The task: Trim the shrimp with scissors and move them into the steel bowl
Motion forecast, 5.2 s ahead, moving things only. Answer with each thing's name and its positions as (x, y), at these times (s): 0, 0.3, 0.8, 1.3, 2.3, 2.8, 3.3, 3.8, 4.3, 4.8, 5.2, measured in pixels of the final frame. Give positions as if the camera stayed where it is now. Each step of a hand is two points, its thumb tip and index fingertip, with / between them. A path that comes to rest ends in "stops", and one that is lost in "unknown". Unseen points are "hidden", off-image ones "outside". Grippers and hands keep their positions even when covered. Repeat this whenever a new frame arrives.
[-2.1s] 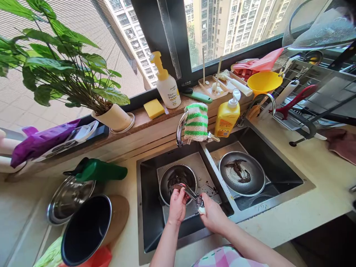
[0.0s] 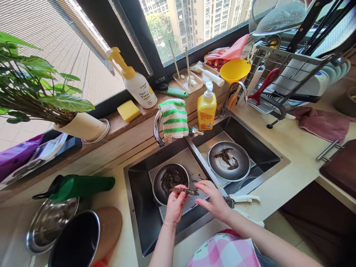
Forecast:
dark raw shrimp: (184, 191) (182, 191) (181, 192) (182, 192) (181, 192) (180, 190) (182, 189) (179, 187) (178, 189) (178, 190) (175, 189)
left hand: (184, 191)/(184, 188) (185, 192)/(184, 188) (188, 191)/(189, 189) (191, 190)/(191, 188) (191, 188)/(190, 186) (192, 186)/(190, 183) (193, 185)/(192, 183) (190, 183)/(189, 182) (190, 185)/(189, 184) (189, 186)/(188, 185) (187, 185)/(186, 184)
right hand: (196, 201)/(194, 186) (187, 195)/(185, 188) (189, 192)/(186, 190) (191, 191)/(191, 195) (191, 187)/(192, 192) (192, 185)/(191, 190) (194, 184)/(193, 187) (192, 185)/(191, 189) (192, 185)/(191, 190) (191, 184)/(192, 190) (191, 188)/(191, 193)

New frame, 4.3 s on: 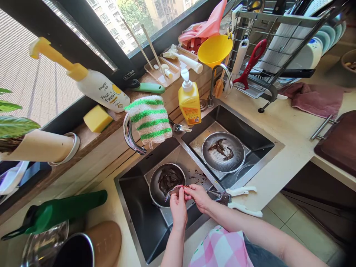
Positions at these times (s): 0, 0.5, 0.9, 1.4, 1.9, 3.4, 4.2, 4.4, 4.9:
dark raw shrimp: (176, 189) (175, 190) (172, 190) (170, 189) (161, 189) (215, 151) stops
left hand: (183, 188)/(182, 186) (182, 190)/(182, 187) (179, 190)/(179, 188) (179, 191)/(179, 189) (169, 191)/(169, 188) (181, 162)/(181, 158) (179, 196)/(179, 191) stops
right hand: (184, 188)/(185, 194) (184, 187)/(186, 193) (185, 191)/(185, 196) (188, 191)/(185, 195) (191, 187)/(189, 192) (195, 185)/(194, 185) (195, 187)/(192, 183) (202, 192)/(196, 187) (235, 209)/(220, 191)

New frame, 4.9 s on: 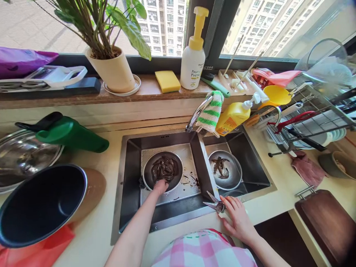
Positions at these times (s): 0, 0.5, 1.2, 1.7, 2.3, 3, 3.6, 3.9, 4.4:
white-handled kitchen scissors: (224, 208) (220, 198) (196, 192) (197, 196) (195, 199) (201, 200) (223, 209) (226, 209) (226, 209)
dark raw shrimp: (163, 177) (178, 180) (175, 185) (180, 186) (185, 183) (189, 182) (185, 187) (191, 191) (193, 191)
left hand: (169, 184)/(168, 183) (179, 181)/(179, 180) (179, 187)/(181, 186) (183, 187)/(184, 187) (189, 184)/(187, 185) (194, 184)/(191, 186) (187, 189)/(186, 188) (190, 193)/(190, 191) (191, 193)/(191, 192)
right hand: (226, 219)/(221, 199) (226, 208)/(219, 186) (202, 200)/(196, 186) (201, 204)/(195, 193) (198, 209)/(195, 201) (204, 207)/(201, 201) (219, 216)/(221, 198) (205, 203)/(205, 189) (192, 194)/(189, 188)

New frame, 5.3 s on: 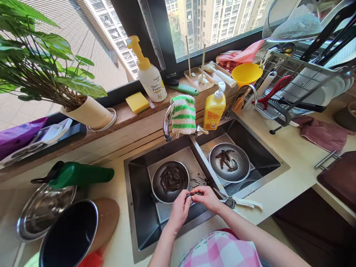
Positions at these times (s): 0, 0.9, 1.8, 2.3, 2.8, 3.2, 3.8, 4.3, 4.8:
dark raw shrimp: (192, 194) (189, 195) (189, 194) (189, 194) (184, 194) (185, 191) (190, 191) (188, 192) (187, 194)
left hand: (190, 197)/(192, 198) (190, 197)/(191, 200) (191, 195)/(191, 195) (190, 198)/(191, 194) (184, 196)/(184, 193) (184, 196)/(185, 195) (189, 197)/(190, 197) (186, 194)/(185, 194) (187, 197)/(189, 197)
right hand: (192, 198)/(189, 195) (190, 197)/(191, 198) (191, 192)/(192, 196) (192, 189)/(190, 189) (196, 184)/(194, 185) (188, 192)/(188, 195) (190, 196)/(190, 196) (190, 193)/(189, 192) (190, 195)/(188, 196)

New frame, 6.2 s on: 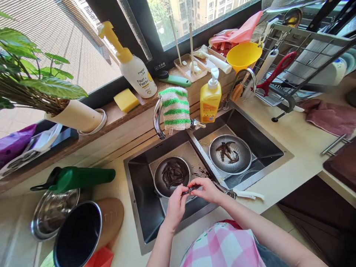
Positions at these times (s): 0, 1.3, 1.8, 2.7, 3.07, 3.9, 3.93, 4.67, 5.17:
dark raw shrimp: (189, 191) (187, 190) (186, 190) (185, 191) (184, 190) (172, 188) (172, 189) (187, 187) (181, 185)
left hand: (187, 195)/(189, 192) (188, 191)/(190, 187) (188, 189)/(190, 187) (188, 192)/(188, 188) (185, 192)/(186, 189) (170, 192)/(171, 186) (171, 192)/(172, 186) (187, 190)/(187, 186) (181, 188)/(182, 185)
right hand: (191, 194)/(187, 189) (189, 190)/(189, 191) (189, 186)/(188, 190) (191, 183)/(190, 185) (192, 183)/(191, 186) (199, 176)/(196, 176) (199, 176)/(197, 176) (192, 187)/(190, 191) (198, 184)/(196, 185)

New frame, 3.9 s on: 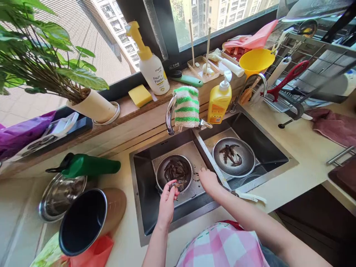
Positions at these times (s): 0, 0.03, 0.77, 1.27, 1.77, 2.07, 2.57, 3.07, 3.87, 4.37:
dark raw shrimp: (174, 185) (174, 186) (188, 186) (182, 183) (221, 156) (225, 153) stops
dark raw shrimp: hidden hidden hidden hidden hidden hidden hidden (177, 180) (179, 187) (182, 187)
left hand: (175, 187)/(176, 181) (176, 186)/(176, 181) (191, 187)/(190, 183) (185, 185)/(186, 182) (219, 165)/(218, 154) (175, 181)/(178, 177) (179, 183)/(181, 182) (182, 185)/(182, 183) (179, 184)/(178, 184) (184, 185)/(184, 183)
right hand: (203, 175)/(200, 175) (203, 175)/(200, 175) (195, 185)/(193, 188) (201, 183)/(199, 183) (207, 185)/(203, 185) (202, 180)/(200, 182) (199, 180)/(200, 179) (198, 175)/(198, 176) (244, 209)/(238, 191) (243, 204)/(233, 186)

